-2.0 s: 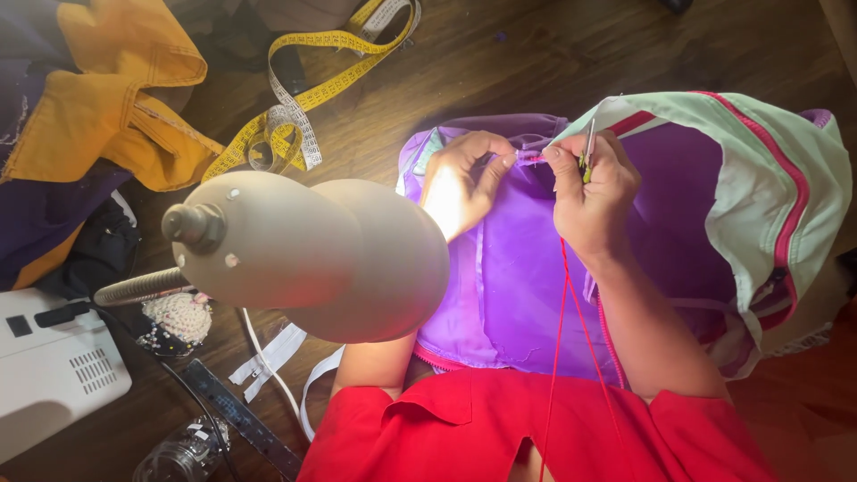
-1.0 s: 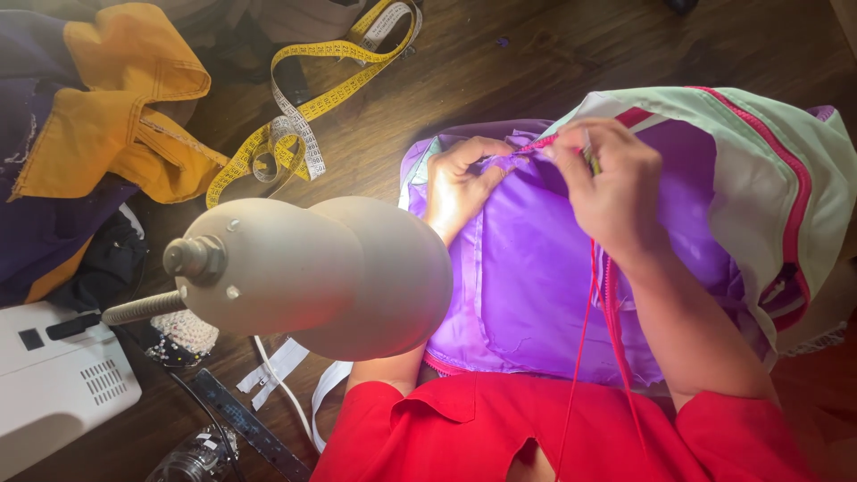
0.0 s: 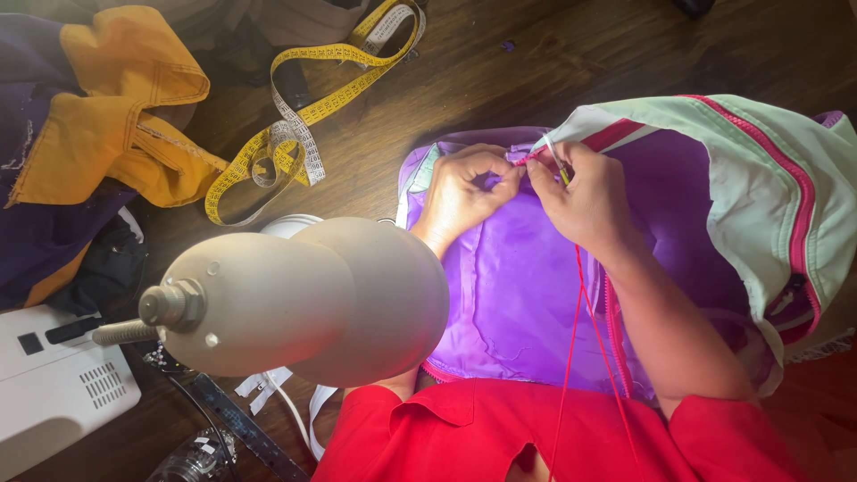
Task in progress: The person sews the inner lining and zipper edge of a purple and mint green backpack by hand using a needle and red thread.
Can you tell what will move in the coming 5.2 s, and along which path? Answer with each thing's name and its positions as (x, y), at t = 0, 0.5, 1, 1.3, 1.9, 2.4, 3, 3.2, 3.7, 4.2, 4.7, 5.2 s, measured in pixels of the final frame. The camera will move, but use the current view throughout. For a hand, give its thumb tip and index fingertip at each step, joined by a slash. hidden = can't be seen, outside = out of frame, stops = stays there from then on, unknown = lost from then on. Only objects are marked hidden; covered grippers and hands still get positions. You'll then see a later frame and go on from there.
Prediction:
purple and mint green backpack: (632, 249) (638, 255) (636, 259) (636, 258) (636, 261) (638, 267) stops
yellow-handled thread snips on red cord: (560, 165) (566, 166) (557, 174) (578, 180) (605, 200) (564, 174) (560, 178) (549, 180) (551, 184) (552, 186) (547, 188) (578, 194)
long pink zipper strip: (611, 297) (601, 309) (615, 297) (613, 295) (610, 293) (613, 289) (614, 286) (622, 278) (624, 281) (621, 284) (617, 286) (624, 306)
left hand: (523, 171)/(513, 178) (517, 176)/(519, 160) (516, 161)/(518, 170) (517, 160)/(513, 169) (517, 164)/(516, 169) (517, 166)/(519, 172) (516, 169)/(521, 174) (516, 172)/(523, 175) (523, 171)/(525, 175) (523, 172)/(526, 175) (523, 172)/(524, 175) (523, 184)/(532, 187)
right hand: (529, 160)/(539, 170) (527, 173)/(529, 177) (539, 176)/(547, 178) (543, 171)/(552, 172) (563, 194)/(573, 185) (564, 184)/(585, 188) (543, 182)/(582, 197) (551, 166)/(565, 218) (545, 183)/(564, 212) (550, 186)/(558, 215) (540, 183)/(554, 215) (556, 206)/(556, 187)

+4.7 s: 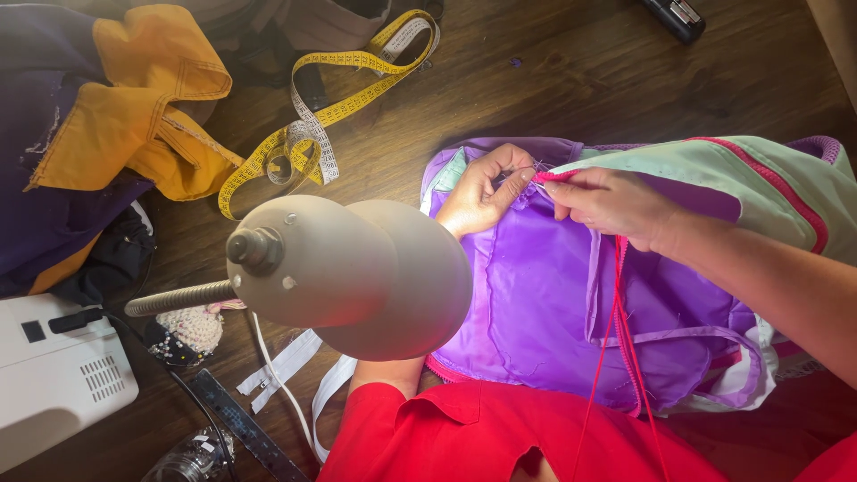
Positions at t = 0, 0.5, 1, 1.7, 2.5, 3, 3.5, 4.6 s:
purple and mint green backpack: (640, 270) (642, 267) (638, 260) (629, 258) stops
yellow-handled thread snips on red cord: (553, 190) (583, 195) (581, 199) (559, 189) (547, 185) (564, 186) (557, 189) (555, 189)
long pink zipper strip: (620, 281) (628, 300) (654, 301) (657, 276) stops
left hand: (532, 172)/(532, 176) (533, 182)/(542, 186) (537, 196)/(535, 185) stops
right hand: (546, 185)/(559, 216) (562, 206)/(562, 188) (561, 207)/(560, 195) (565, 185)/(598, 218) (557, 181)/(584, 203) (567, 178)/(593, 212) (562, 185)/(590, 197) (558, 191)/(585, 200)

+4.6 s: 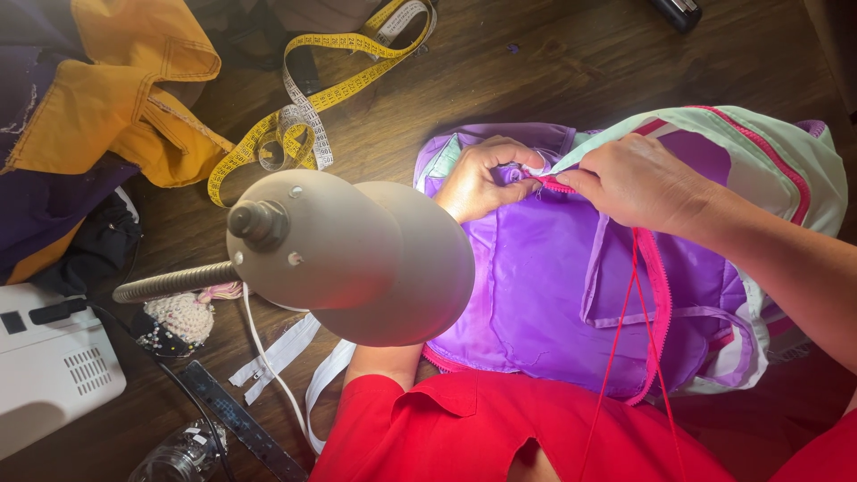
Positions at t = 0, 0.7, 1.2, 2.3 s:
purple and mint green backpack: (632, 248) (633, 255) (635, 249) (637, 299)
yellow-handled thread snips on red cord: (556, 177) (576, 210) (550, 212) (618, 345)
long pink zipper strip: (655, 268) (651, 265) (644, 269) (561, 447)
left hand: (538, 186)/(542, 166) (554, 180)/(553, 179) (541, 151)/(545, 156) (552, 358)/(538, 355)
right hand: (559, 179)/(585, 188) (561, 200)/(569, 195) (552, 212)/(558, 225) (579, 335)/(580, 340)

